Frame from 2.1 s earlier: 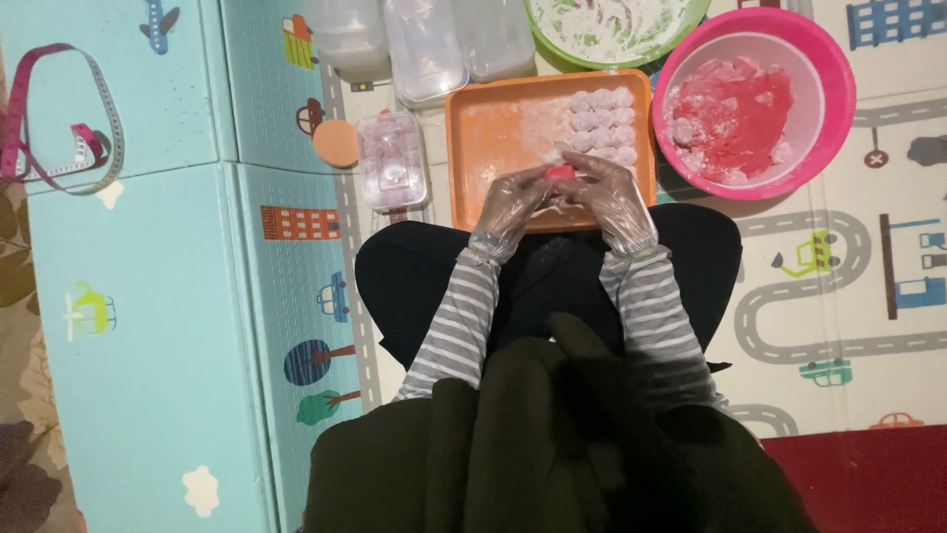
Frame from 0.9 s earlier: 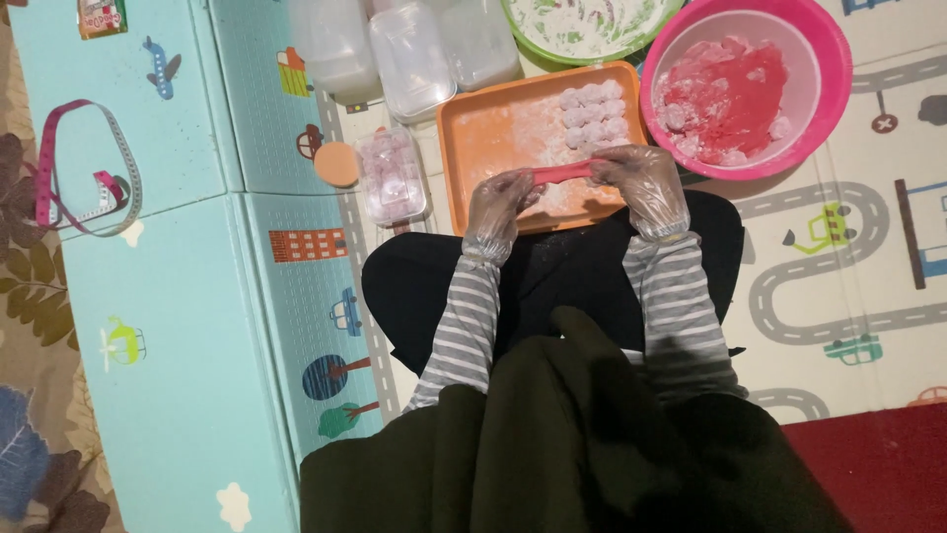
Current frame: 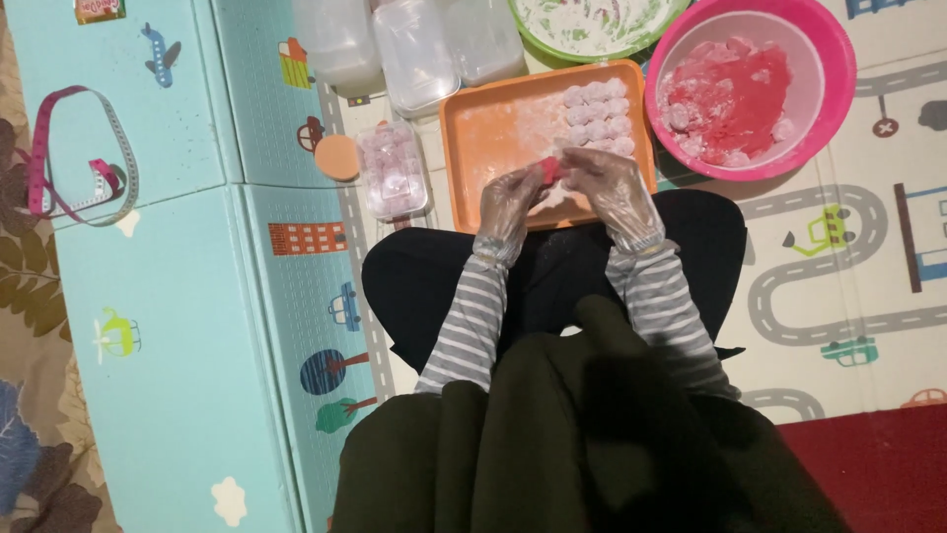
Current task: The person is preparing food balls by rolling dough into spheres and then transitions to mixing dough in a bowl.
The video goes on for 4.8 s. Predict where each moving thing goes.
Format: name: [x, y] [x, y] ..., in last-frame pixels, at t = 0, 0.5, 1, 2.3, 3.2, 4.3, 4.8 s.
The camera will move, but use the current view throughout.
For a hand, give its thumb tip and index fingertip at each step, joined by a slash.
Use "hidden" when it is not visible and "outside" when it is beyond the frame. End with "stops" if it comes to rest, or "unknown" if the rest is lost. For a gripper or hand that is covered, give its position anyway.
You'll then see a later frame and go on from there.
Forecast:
small red dough ball: [550, 170] [550, 175] [559, 166] [550, 167] [557, 174] [539, 197] [539, 186]
left hand: [545, 166]/[537, 164] [557, 180]/[548, 167] [544, 164]/[537, 161] [558, 161]/[548, 161] [479, 154]/[571, 146] [463, 174]/[547, 151] [478, 172]/[561, 153]
right hand: [559, 179]/[556, 146] [533, 184]/[538, 162] [572, 160]/[580, 142] [546, 174]/[550, 150] [551, 179]/[548, 163] [531, 244]/[538, 197] [526, 215]/[533, 166]

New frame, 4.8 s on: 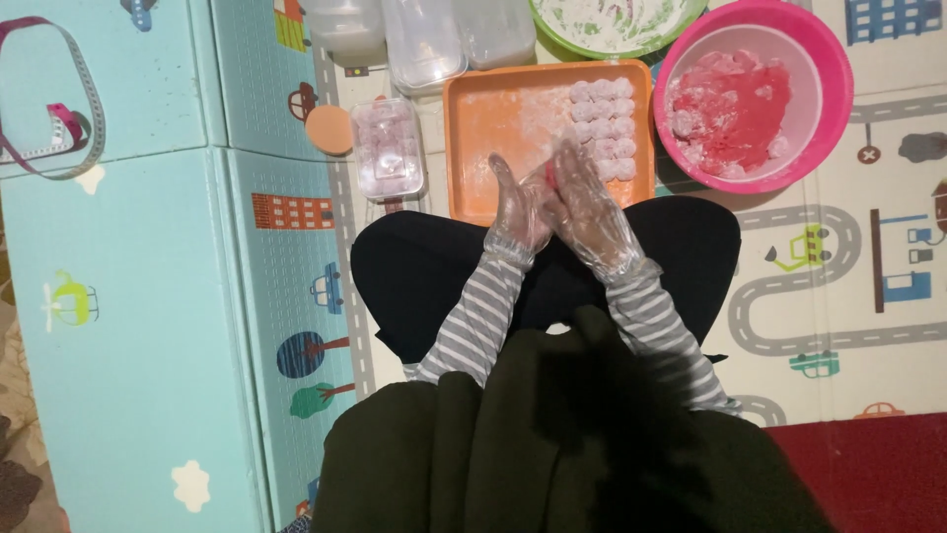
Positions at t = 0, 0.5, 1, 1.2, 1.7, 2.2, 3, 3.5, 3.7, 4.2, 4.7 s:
left hand: [489, 154]/[573, 143] [476, 153]/[562, 138] [507, 156]/[575, 142] [491, 155]/[570, 136] [471, 154]/[556, 126] [480, 154]/[565, 128] [468, 150]/[551, 120] [491, 158]/[563, 137] [478, 158]/[570, 132] [476, 155]/[559, 131] [480, 154]/[561, 133]
right hand: [537, 203]/[550, 153] [532, 241]/[536, 188] [517, 237]/[516, 189] [526, 203]/[534, 153] [534, 254]/[543, 196] [521, 258]/[521, 203] [538, 240]/[554, 179] [525, 237]/[531, 175] [547, 204]/[557, 148] [523, 267]/[526, 196] [539, 204]/[554, 150]

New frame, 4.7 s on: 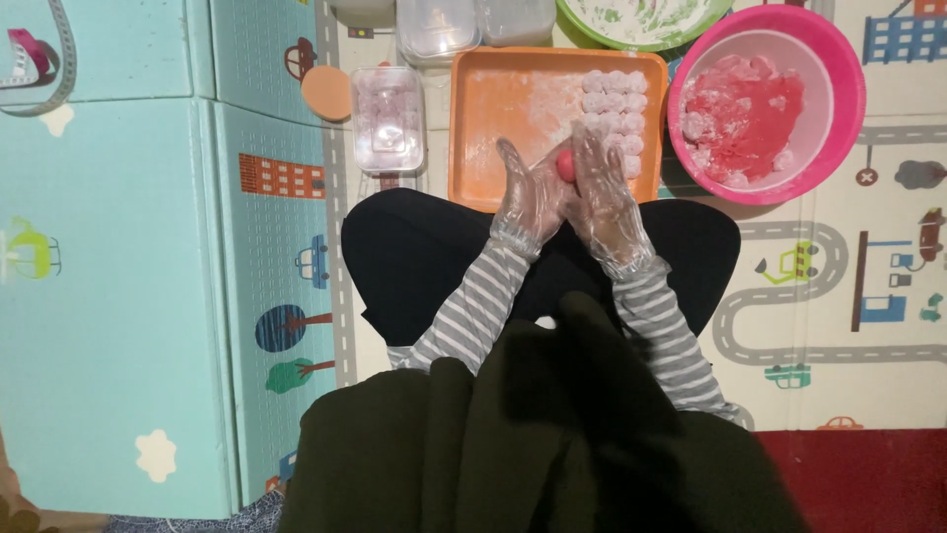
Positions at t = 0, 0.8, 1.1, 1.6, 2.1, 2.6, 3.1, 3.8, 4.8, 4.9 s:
small red dough ball: [567, 164] [569, 157] [570, 155] [550, 178] [561, 180] [572, 164] [551, 179] [569, 166] [592, 171] [584, 175]
left hand: [497, 137]/[582, 123] [495, 136]/[578, 118] [535, 102]/[582, 110] [493, 125]/[571, 113] [515, 140]/[590, 115] [505, 125]/[580, 113] [487, 134]/[573, 115] [486, 128]/[579, 108] [484, 131]/[575, 100] [480, 131]/[567, 102]
right hand: [553, 196]/[574, 140] [526, 219]/[541, 151] [556, 188]/[580, 140] [551, 258]/[555, 198] [535, 247]/[538, 189] [566, 192]/[583, 143] [527, 266]/[541, 187] [567, 212]/[581, 163] [593, 189]/[605, 164] [585, 194]/[599, 171]

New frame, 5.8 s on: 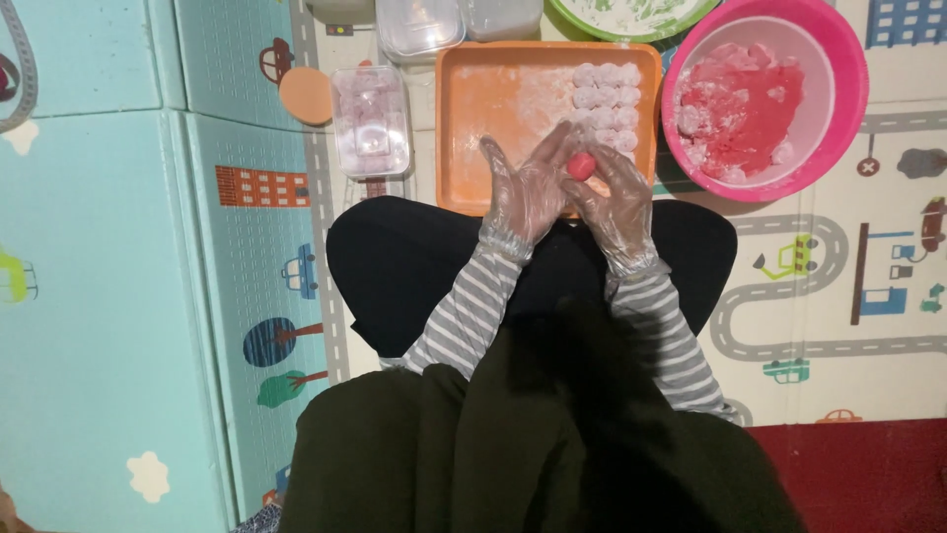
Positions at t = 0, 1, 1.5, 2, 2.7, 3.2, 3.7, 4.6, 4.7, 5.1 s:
small red dough ball: [582, 166] [609, 41] outside outside outside hidden hidden hidden hidden hidden
left hand: [476, 144]/[569, 119] [462, 10]/[525, 19] [466, 22]/[526, 31] [593, 20]/outside outside outside outside outside outside outside/[633, 1]
right hand: [560, 184]/[587, 147] outside outside outside outside outside outside outside stops

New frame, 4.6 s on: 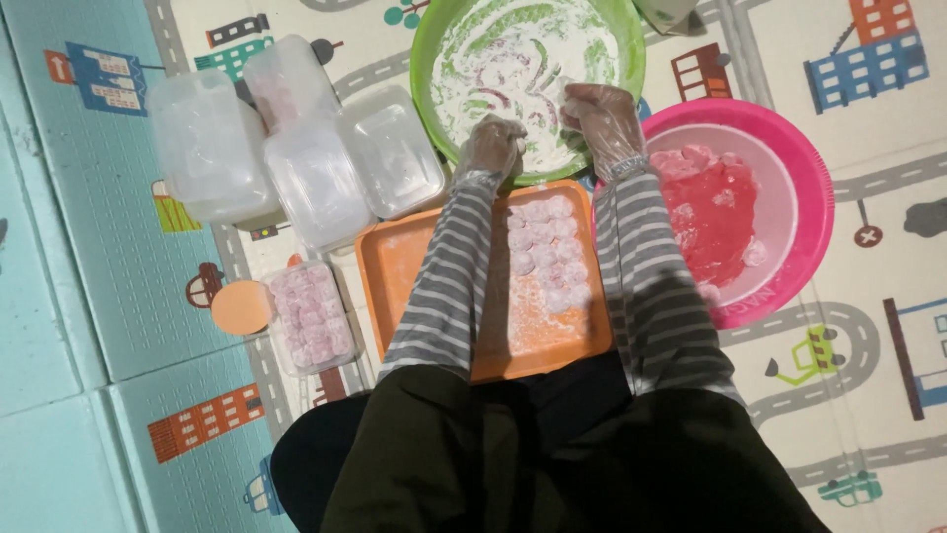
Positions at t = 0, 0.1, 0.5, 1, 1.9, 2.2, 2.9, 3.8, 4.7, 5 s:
small red dough ball: hidden hidden hidden hidden [554, 145] [544, 149] [519, 158] [527, 127] stops
left hand: [512, 134]/[522, 138] [525, 142]/[523, 150] [540, 151]/[536, 160] [539, 160]/[530, 161] [541, 139]/[531, 143] [560, 140]/[560, 129] [520, 152]/[511, 144] [548, 145]/[495, 131] [518, 111]/[518, 126] [523, 116]/[526, 116]
right hand: [567, 103]/[564, 90] [569, 107]/[564, 92] [571, 107]/[569, 93] [558, 116]/[554, 101] [569, 106]/[563, 86] [563, 109]/[564, 92] [598, 94]/[588, 98] [579, 97]/[575, 80] stops

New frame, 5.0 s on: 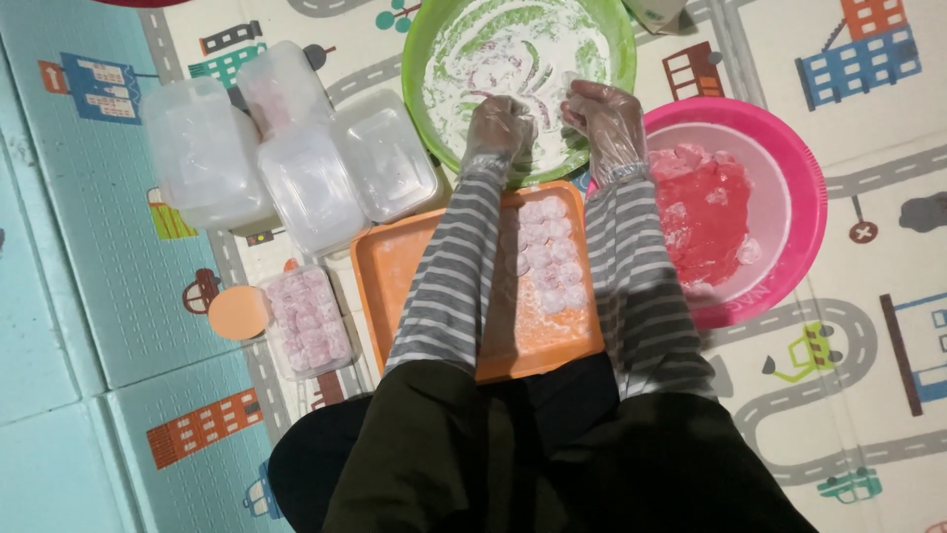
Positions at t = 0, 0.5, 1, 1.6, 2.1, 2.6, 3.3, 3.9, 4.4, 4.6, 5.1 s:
small red dough ball: [522, 131] [515, 134] [508, 137] [515, 139] [509, 137] [503, 135] [522, 132] [517, 135] [525, 132] [528, 153] [537, 295]
left hand: [518, 118]/[521, 118] [530, 125]/[519, 112] [500, 151]/[503, 153] [512, 141]/[511, 139] [506, 135]/[525, 126] [503, 141]/[493, 126] [522, 122]/[511, 143] [518, 132]/[509, 129] [532, 136]/[528, 121] [544, 161]/[522, 144] [548, 297]/[532, 278]
right hand: [573, 102]/[572, 83] [569, 96]/[570, 77] [576, 99]/[571, 84] [576, 101]/[564, 89] [584, 115]/[570, 85] [575, 103]/[569, 80] [530, 134]/[530, 123] [539, 129]/[535, 115] [665, 137]/[645, 144] [655, 145]/[653, 123] [661, 216]/[646, 193]

